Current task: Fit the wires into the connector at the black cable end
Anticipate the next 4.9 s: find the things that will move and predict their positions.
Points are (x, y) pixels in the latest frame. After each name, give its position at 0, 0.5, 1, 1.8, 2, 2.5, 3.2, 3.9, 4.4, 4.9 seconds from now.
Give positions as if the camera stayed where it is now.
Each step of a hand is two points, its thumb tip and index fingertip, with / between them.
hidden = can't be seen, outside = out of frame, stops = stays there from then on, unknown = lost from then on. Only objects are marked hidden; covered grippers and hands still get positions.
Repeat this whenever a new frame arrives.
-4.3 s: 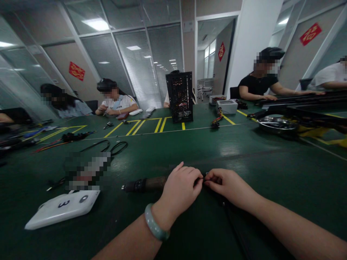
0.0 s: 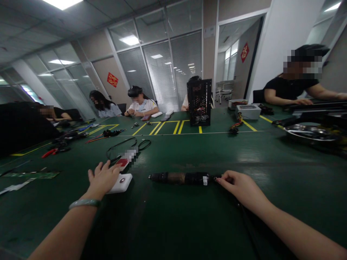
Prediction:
left hand: (119, 169)/(120, 166) (119, 168)/(120, 164) (119, 168)/(120, 165) (124, 165)/(126, 159) (170, 170)/(171, 157) (214, 184)/(214, 176) (214, 184)/(218, 180) (216, 184)/(217, 181) (215, 185)/(217, 182) (216, 187)/(217, 184)
right hand: (219, 179)/(221, 185) (220, 178)/(219, 171) (209, 186)/(209, 166) (221, 189)/(224, 179) (227, 192)/(227, 192) (226, 185)/(225, 187) (224, 182)/(223, 183) (225, 184)/(223, 185) (226, 186)/(224, 185) (224, 184)/(223, 186)

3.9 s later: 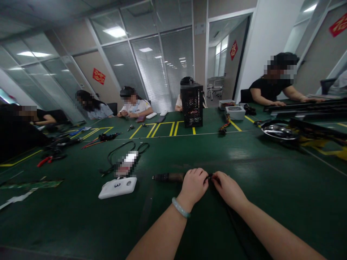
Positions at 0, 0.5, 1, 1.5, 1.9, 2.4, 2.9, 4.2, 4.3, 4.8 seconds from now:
right hand: (215, 179)/(213, 180) (215, 180)/(213, 180) (213, 180)/(213, 181) (213, 179)/(214, 180) (211, 179)/(212, 181) (212, 179)/(212, 180) (213, 174)/(213, 176) (219, 186)/(218, 186) (220, 184)/(219, 184) (219, 183)/(218, 183)

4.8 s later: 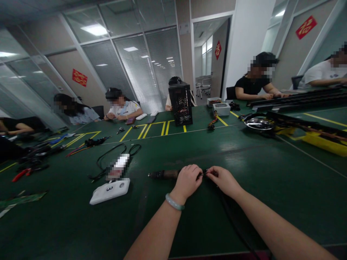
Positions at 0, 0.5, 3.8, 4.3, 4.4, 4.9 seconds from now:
electric screwdriver with black cable: (176, 174) (176, 174) hidden hidden (234, 191) (173, 175)
left hand: (201, 176)/(202, 174) (202, 176)/(202, 175) (202, 177)/(200, 165) (189, 165)/(191, 158) (183, 164)/(186, 157) (185, 167)/(188, 159)

